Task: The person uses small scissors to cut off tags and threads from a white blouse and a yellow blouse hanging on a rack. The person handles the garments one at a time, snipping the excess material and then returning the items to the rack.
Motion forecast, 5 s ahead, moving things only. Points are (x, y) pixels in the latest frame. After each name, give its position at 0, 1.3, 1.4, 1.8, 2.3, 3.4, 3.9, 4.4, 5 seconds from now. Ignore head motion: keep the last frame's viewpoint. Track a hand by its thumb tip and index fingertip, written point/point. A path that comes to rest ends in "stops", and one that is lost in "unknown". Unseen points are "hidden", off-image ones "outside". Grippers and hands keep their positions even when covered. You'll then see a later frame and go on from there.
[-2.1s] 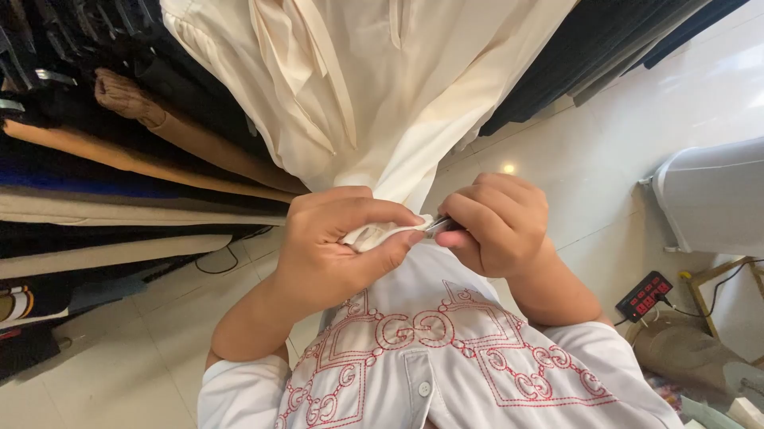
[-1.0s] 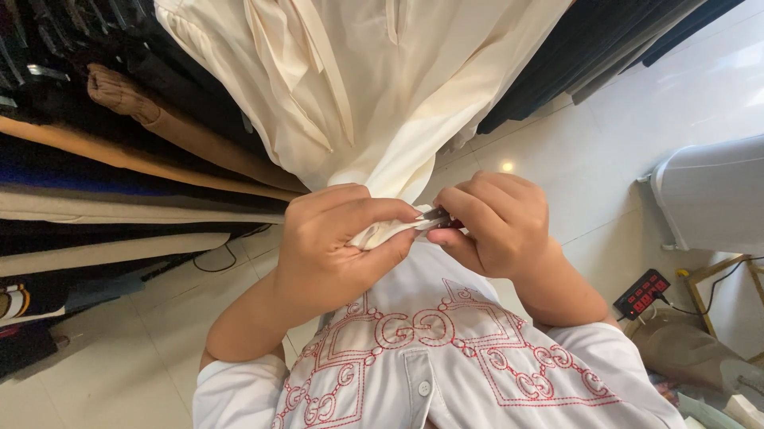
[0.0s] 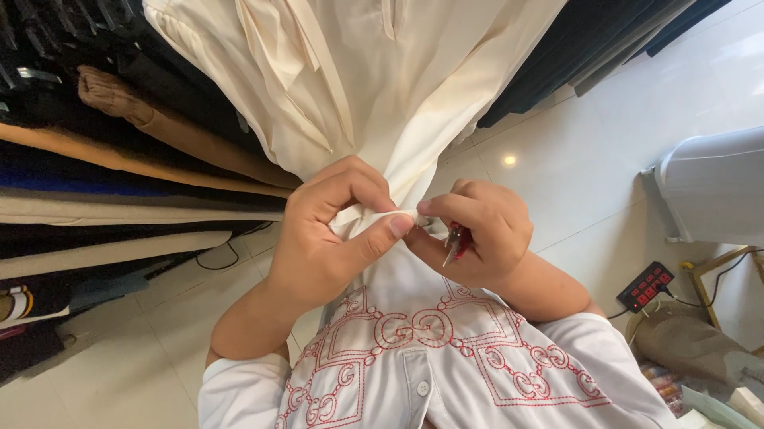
small red-handled thread scissors: (457, 241) (497, 229) (497, 254) (478, 289) (482, 284) (565, 362) (468, 230) (507, 237) (494, 220)
left hand: (407, 216)/(388, 220) (395, 238)/(393, 228) (396, 238)/(394, 230) (403, 242)/(400, 234) (400, 240)/(396, 234) (386, 206)/(384, 209) (383, 231)/(385, 224) (425, 269)/(426, 228) (419, 238)/(422, 217)
right hand: (406, 217)/(430, 210) (440, 218)/(454, 202) (435, 237)/(447, 226) (429, 239)/(427, 237) (460, 236)/(459, 248) (503, 294)/(527, 324) (421, 235)/(424, 225) (473, 231)/(468, 233) (462, 209)/(459, 221)

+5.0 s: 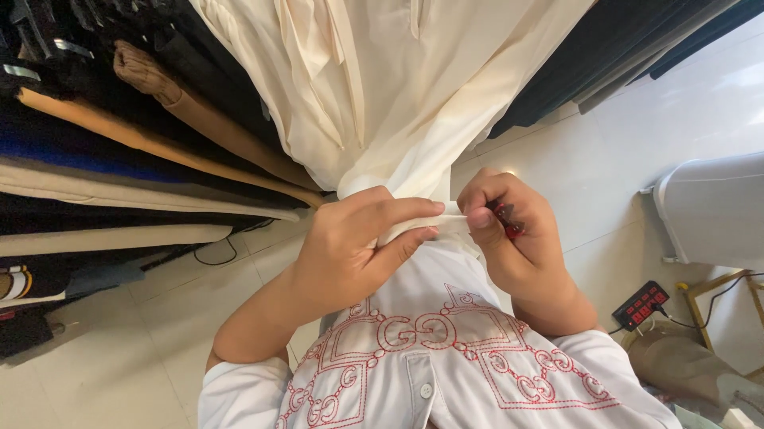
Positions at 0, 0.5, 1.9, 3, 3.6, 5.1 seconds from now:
white blouse with ribbon bow: (396, 89) (394, 89) (421, 74) (501, 67) (511, 66) (535, 65)
small red-handled thread scissors: (506, 218) (497, 221) (576, 180) (624, 196) (652, 188) (672, 192)
left hand: (432, 231)/(437, 210) (428, 233)/(432, 222) (490, 230)/(495, 222) (609, 200)/(619, 195) (620, 190)/(640, 188) (640, 194)/(664, 188)
right hand: (476, 205)/(471, 218) (455, 222)/(456, 209) (579, 188)/(543, 173) (633, 203)/(611, 183) (664, 198)/(631, 178) (684, 203)/(654, 178)

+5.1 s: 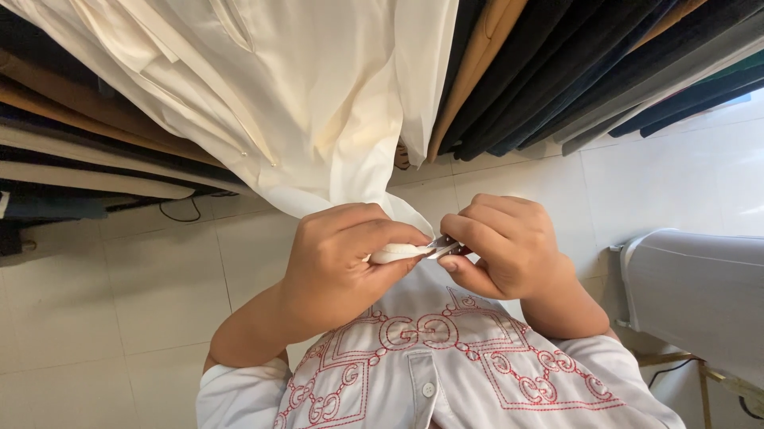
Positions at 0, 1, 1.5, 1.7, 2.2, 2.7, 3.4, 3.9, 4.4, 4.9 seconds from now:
small red-handled thread scissors: (449, 247) (452, 255) (448, 261) (449, 267) (446, 268) (454, 266) (462, 271) (491, 280) (476, 288) (504, 257)
left hand: (417, 241)/(419, 240) (433, 263)/(428, 256) (441, 278)/(426, 275) (439, 286)/(427, 276) (438, 292)/(428, 283) (436, 277)/(432, 273) (443, 262)/(436, 252) (424, 232)/(427, 239) (435, 225)/(425, 241) (431, 228)/(427, 243)
right hand: (446, 259)/(447, 229) (452, 266)/(464, 236) (449, 274)/(464, 241) (450, 277)/(468, 242) (444, 273)/(471, 244) (458, 277)/(477, 241) (456, 286)/(461, 243) (463, 259)/(471, 246) (448, 247)/(448, 247) (474, 234)/(465, 234)

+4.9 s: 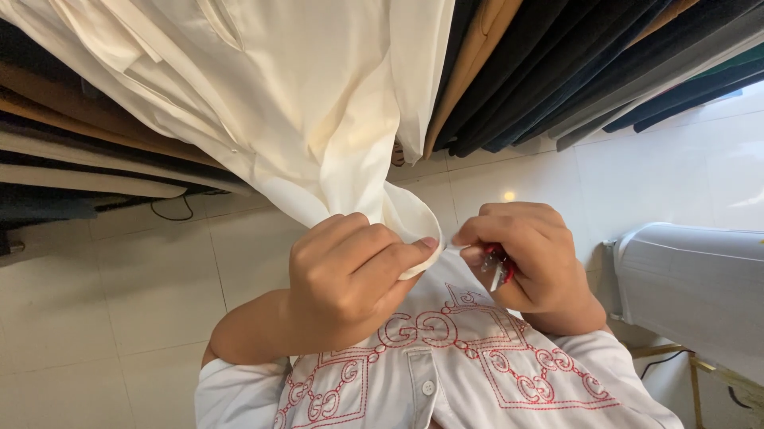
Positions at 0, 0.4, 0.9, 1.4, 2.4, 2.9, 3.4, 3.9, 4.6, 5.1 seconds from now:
white blouse with ribbon bow: (298, 93) (302, 92) (303, 94) (300, 96) (301, 99) (302, 99) (298, 102) (297, 102) (255, 76) (157, 73)
small red-handled thread scissors: (499, 265) (505, 260) (514, 273) (492, 264) (448, 268) (447, 272) (454, 267) (459, 250) (396, 235) (269, 207)
left hand: (426, 237)/(421, 252) (448, 268)/(437, 251) (438, 267)/(438, 254) (437, 280)/(430, 266) (433, 274)/(424, 270) (430, 273)/(423, 270) (423, 269)/(422, 271) (381, 275)/(370, 262) (302, 253)/(316, 220) (184, 232)/(200, 226)
right hand: (469, 241)/(460, 241) (465, 254)/(474, 258) (474, 266)/(485, 272) (462, 258)/(467, 262) (447, 279)/(461, 253) (444, 283)/(459, 255) (456, 280)/(462, 250) (422, 258)/(426, 260) (364, 237)/(362, 240) (239, 217)/(253, 206)

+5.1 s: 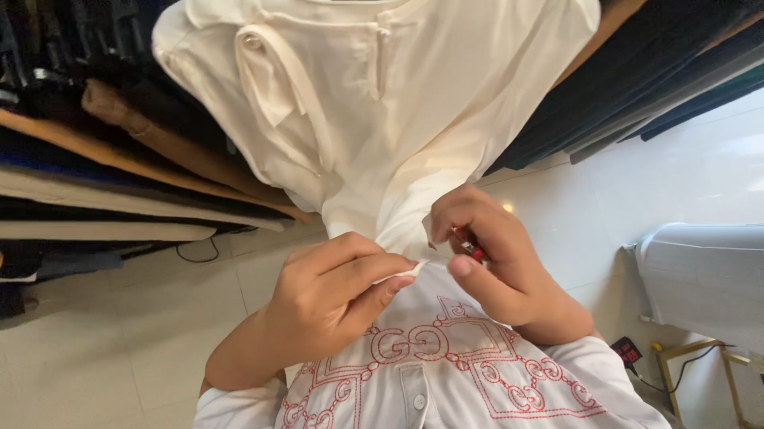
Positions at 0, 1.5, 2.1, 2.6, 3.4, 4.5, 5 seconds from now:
white blouse with ribbon bow: (372, 131) (347, 136) (352, 140) (343, 139) (342, 148) (329, 151) (362, 148)
small red-handled thread scissors: (468, 244) (381, 267) (392, 234) (415, 252) (497, 219) (535, 207) (589, 221)
left hand: (400, 275)/(409, 267) (276, 300)/(288, 290) (219, 239)/(233, 240) (114, 197)/(138, 194) outside outside/(5, 141) (137, 196)/(132, 210)
right hand: (453, 256)/(436, 244) (327, 305)/(341, 260) (370, 255)/(366, 249) (401, 282)/(393, 276) (478, 241)/(473, 254) (521, 215)/(519, 248) (568, 231)/(563, 249)

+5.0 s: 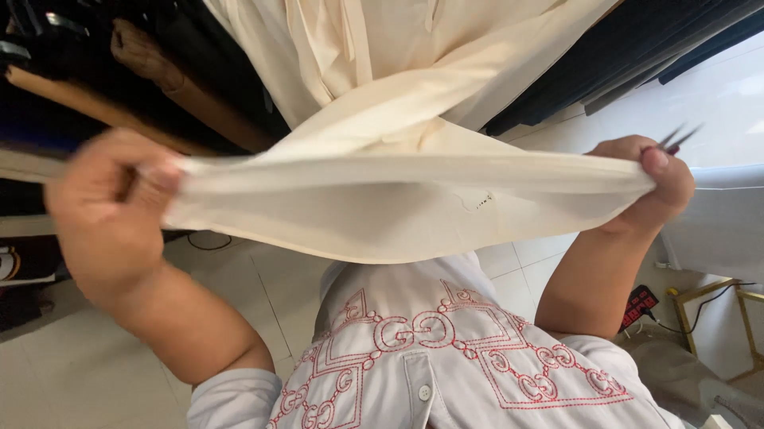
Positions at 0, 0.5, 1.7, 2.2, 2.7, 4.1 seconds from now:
white blouse with ribbon bow: (400, 95) (435, 101) (478, 100) (493, 121) (474, 70) (417, 23)
small red-handled thread scissors: (671, 145) (680, 233) outside outside outside (535, 118)
left hand: (178, 156)/(172, 175) (334, 250)/(326, 251) (388, 206)/(349, 198) (402, 310)/(361, 291) (429, 233)/(436, 233) (402, 62)/(405, 35)
right hand: (649, 159)/(635, 182) (651, 245)/(653, 253) outside outside (762, 95)/(739, 124) (520, 122)/(508, 136)

